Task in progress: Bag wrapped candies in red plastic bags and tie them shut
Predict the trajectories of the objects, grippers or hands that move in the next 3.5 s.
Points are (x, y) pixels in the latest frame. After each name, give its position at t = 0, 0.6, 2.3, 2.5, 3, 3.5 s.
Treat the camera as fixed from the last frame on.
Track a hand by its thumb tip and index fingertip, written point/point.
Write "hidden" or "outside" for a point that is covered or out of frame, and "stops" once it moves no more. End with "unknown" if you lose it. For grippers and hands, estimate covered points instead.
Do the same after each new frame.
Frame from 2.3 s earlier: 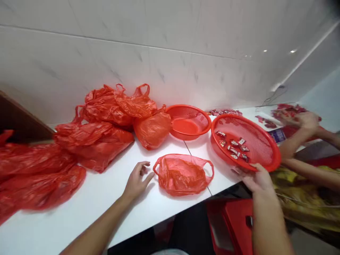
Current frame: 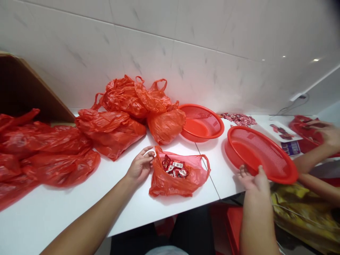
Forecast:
large red colander: (259, 154) (249, 153) stops
red plastic bag: (177, 174) (176, 176) (166, 150) (163, 150) (166, 137) (157, 149)
left hand: (154, 159)/(152, 148) (162, 153)/(160, 148) (164, 128)/(172, 121) (162, 129)/(165, 121) (168, 142)/(164, 104) (168, 128)/(172, 118)
right hand: (261, 165)/(248, 165) (201, 163)/(204, 168) (156, 132)/(157, 136) (162, 120)/(164, 135) (165, 125)/(167, 134) (170, 128)/(170, 127)

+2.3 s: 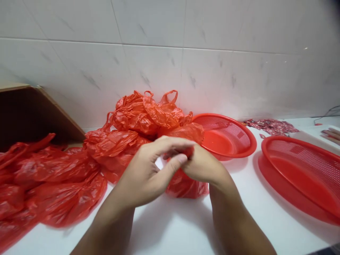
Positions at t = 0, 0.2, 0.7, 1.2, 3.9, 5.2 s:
red plastic bag: (186, 181) (181, 180) (185, 162) (174, 182) hidden hidden
red plastic bag: (162, 114) (162, 114) (162, 114) (162, 114) (169, 114) (194, 146)
left hand: (183, 155)/(193, 145) (179, 153)/(182, 141) (189, 175)/(180, 119) (188, 154)/(192, 136) (158, 122)/(161, 108) (166, 122)/(181, 118)
right hand: (170, 156)/(172, 162) (178, 141)/(181, 160) (184, 149)/(186, 161) (190, 151)/(190, 152) (300, 217)/(281, 201) (217, 177)/(236, 104)

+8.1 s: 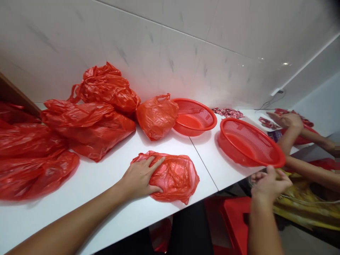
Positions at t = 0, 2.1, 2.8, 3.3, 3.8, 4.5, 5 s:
large red colander: (250, 144) (254, 132) (249, 147) (247, 147) stops
red plastic bag: (171, 177) (171, 175) (172, 175) (170, 173) (174, 176) (171, 175) (168, 171)
bunch of wrapped candies: (164, 174) (164, 174) (164, 174) (164, 174) (166, 176) (166, 171) (165, 166)
left hand: (159, 189)/(163, 158) (159, 182)/(155, 155) (157, 183)/(155, 154) (158, 184)/(155, 154) (155, 171)/(154, 158) (146, 161)/(144, 155) (135, 158)/(140, 155)
right hand: (267, 167)/(265, 169) (249, 169)/(247, 170) (252, 172)/(251, 172) (180, 197)/(179, 190) (194, 194)/(193, 190) (201, 181)/(204, 187) (194, 149)/(192, 148)

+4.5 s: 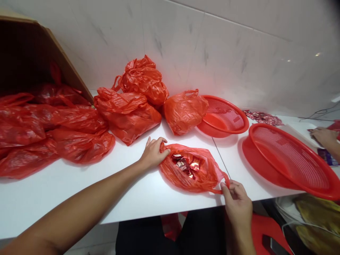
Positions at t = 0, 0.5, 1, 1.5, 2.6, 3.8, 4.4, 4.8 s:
red plastic bag: (191, 169) (191, 164) (183, 147) (192, 149) (194, 159) (185, 162) stops
left hand: (169, 150)/(167, 145) (160, 146)/(164, 144) (156, 125)/(157, 125) (206, 121)/(202, 107) (194, 154)/(185, 129) (178, 139)/(181, 137) (181, 142)/(178, 141) (178, 138)/(174, 139)
right hand: (223, 183)/(225, 189) (224, 148)/(220, 147) (202, 128)/(220, 115) (213, 130)/(224, 114) (198, 130)/(187, 140) (187, 142)/(187, 143) (183, 143)/(179, 138) (184, 142)/(179, 135)

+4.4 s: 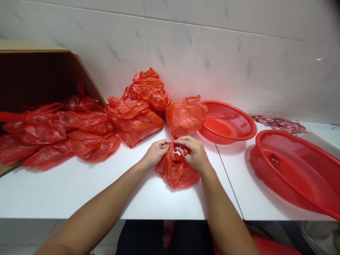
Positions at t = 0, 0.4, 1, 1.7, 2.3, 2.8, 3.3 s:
red plastic bag: (177, 169) (177, 168) (175, 143) (175, 150) (176, 157) (133, 134) (75, 104)
left hand: (175, 147)/(175, 146) (173, 143)/(171, 144) (150, 128)/(147, 129) (179, 166)/(177, 136) (173, 161)/(176, 159) unknown
right hand: (178, 148)/(173, 143) (178, 147)/(173, 140) (196, 136)/(195, 144) (179, 158)/(175, 157) (183, 149)/(181, 143) (188, 139)/(201, 125) (183, 136)/(188, 130)

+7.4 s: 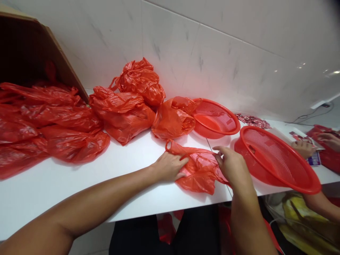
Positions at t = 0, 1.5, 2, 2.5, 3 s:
large red colander: (277, 159) (280, 154) (274, 127) (256, 140) (274, 120)
bunch of wrapped candies: (252, 150) (253, 149) (229, 143) (200, 154) (191, 166)
left hand: (186, 173)/(187, 160) (184, 181)/(189, 152) (185, 183)/(187, 149) stops
right hand: (216, 154)/(213, 150) (274, 177)/(270, 174) (244, 178)/(246, 180) (224, 181)/(226, 176) (252, 179)/(255, 184)

